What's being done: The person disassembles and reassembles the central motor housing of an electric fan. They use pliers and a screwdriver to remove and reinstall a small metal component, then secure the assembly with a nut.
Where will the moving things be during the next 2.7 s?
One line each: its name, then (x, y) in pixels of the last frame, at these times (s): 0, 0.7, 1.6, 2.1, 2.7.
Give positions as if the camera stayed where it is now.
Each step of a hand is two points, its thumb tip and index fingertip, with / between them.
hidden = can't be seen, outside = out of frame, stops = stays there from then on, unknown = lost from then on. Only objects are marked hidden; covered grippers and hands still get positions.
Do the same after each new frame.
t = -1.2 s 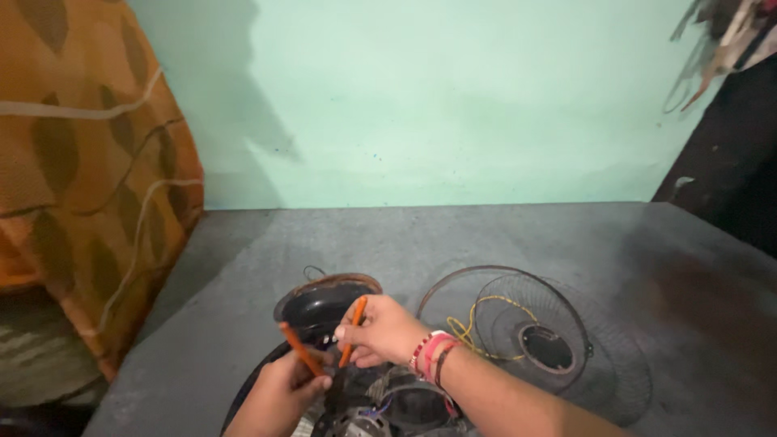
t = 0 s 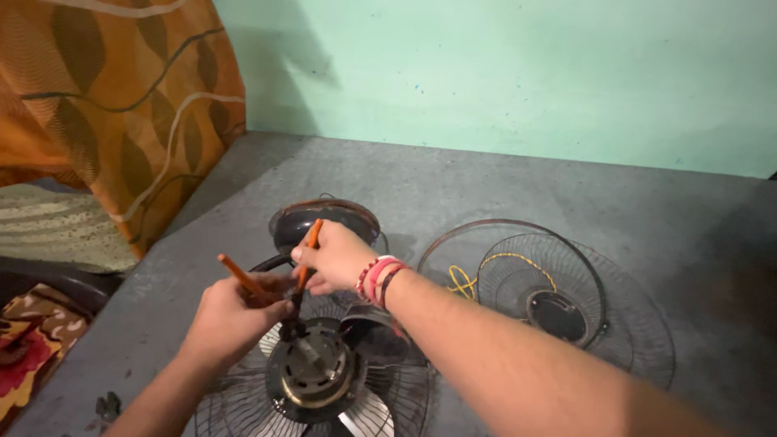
orange-handled pliers: (283, 295) hidden (298, 306) (293, 313) hidden
left hand: (287, 305)/(282, 282) (303, 317)/(301, 274) (300, 345)/(304, 334) (302, 346)/(308, 320) (301, 346)/(315, 330)
right hand: (298, 251)/(302, 252) (279, 285)/(220, 300) (292, 277)/(253, 271) (279, 286)/(237, 286) (313, 296)/(302, 273)

